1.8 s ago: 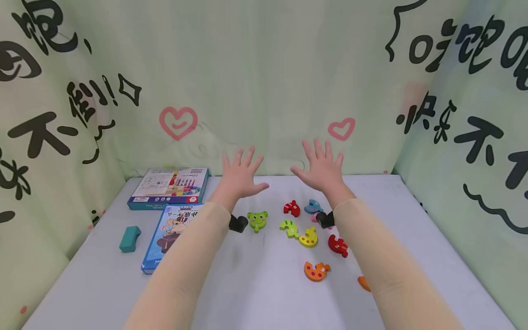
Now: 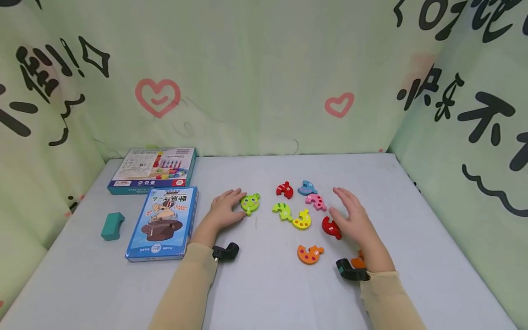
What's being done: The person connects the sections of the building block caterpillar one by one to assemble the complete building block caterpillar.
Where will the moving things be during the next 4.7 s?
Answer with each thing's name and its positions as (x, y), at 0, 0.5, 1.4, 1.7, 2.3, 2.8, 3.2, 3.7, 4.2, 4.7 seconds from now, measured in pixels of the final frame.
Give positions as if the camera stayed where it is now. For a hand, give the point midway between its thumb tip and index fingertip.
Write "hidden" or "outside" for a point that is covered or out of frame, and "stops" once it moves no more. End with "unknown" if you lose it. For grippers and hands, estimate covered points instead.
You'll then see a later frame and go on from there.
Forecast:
red caterpillar body block: (331, 228) (331, 228) (331, 228) (331, 228) (332, 224) (332, 226) (326, 220) (307, 213) (263, 209) (260, 212)
right hand: (336, 198) (334, 199) (339, 199) (335, 209) (332, 222) (331, 224) (327, 218) (307, 212) (263, 206) (261, 210)

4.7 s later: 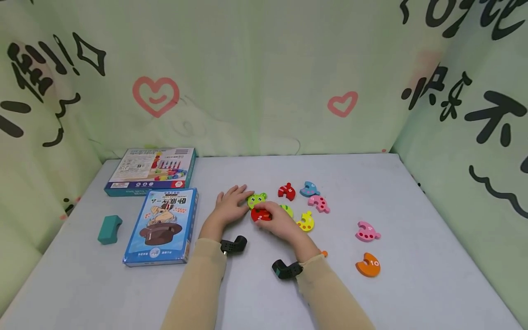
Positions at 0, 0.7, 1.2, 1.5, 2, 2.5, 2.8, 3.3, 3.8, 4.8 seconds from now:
orange dotted caterpillar body block: (324, 254) (324, 254) (324, 254) (324, 254) (324, 254) (324, 254) (324, 254) (324, 254) (324, 254) (307, 247)
right hand: (263, 212) (261, 212) (261, 211) (262, 210) (264, 212) (264, 213) (265, 213) (296, 213) (318, 249) (314, 249)

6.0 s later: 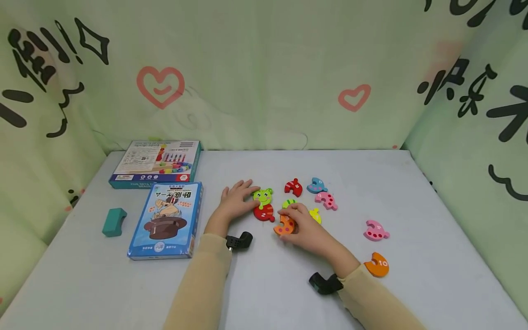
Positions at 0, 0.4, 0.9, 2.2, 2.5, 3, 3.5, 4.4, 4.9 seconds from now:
orange dotted caterpillar body block: (285, 226) (276, 218) stops
pink dotted caterpillar body block: (375, 232) (375, 232) (375, 232) (375, 232) (375, 232) (375, 232) (376, 231) (376, 230) (344, 215)
right hand: (286, 223) (276, 216) (277, 214) (281, 214) (318, 212) (380, 224) (378, 227) (375, 227) (344, 214)

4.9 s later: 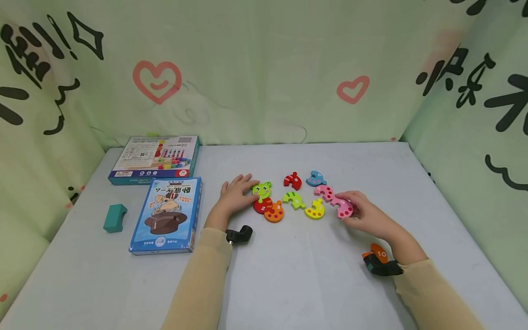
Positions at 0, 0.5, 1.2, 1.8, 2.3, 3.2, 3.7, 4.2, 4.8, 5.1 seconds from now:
pink dotted caterpillar body block: (343, 208) (298, 204) (285, 201) stops
lime green caterpillar body block: (294, 199) (294, 199) (302, 194) (308, 191) (300, 186) stops
yellow dotted caterpillar body block: (314, 211) (317, 207) (322, 199) (326, 197) stops
right hand: (343, 208) (299, 204) (288, 200) (288, 200) (286, 201) (286, 201) (288, 201) (329, 170) (309, 185) (307, 186)

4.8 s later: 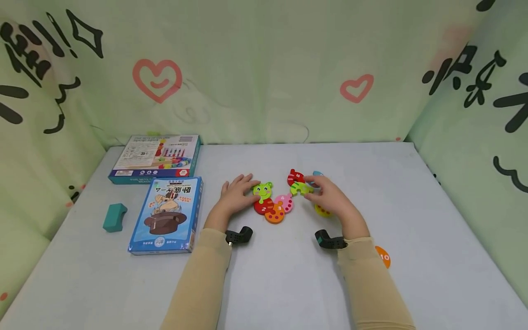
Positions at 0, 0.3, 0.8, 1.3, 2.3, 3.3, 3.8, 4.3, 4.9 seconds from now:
right hand: (310, 186) (309, 186) (309, 188) (311, 187) (308, 190) (298, 192) (296, 191) (296, 192) (301, 191)

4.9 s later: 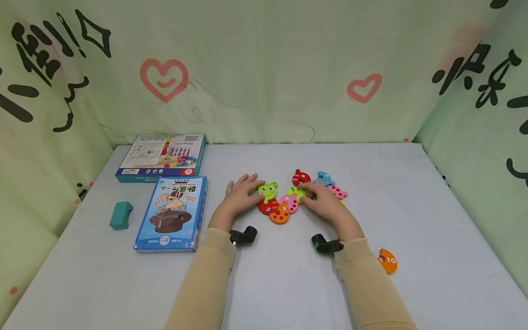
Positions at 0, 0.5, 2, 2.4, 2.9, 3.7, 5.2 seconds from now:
blue caterpillar body block: (324, 179) (324, 181) (323, 180) (315, 193) (311, 201) stops
right hand: (306, 192) (322, 180) (321, 178) (316, 190) (310, 199) (309, 198) (336, 207)

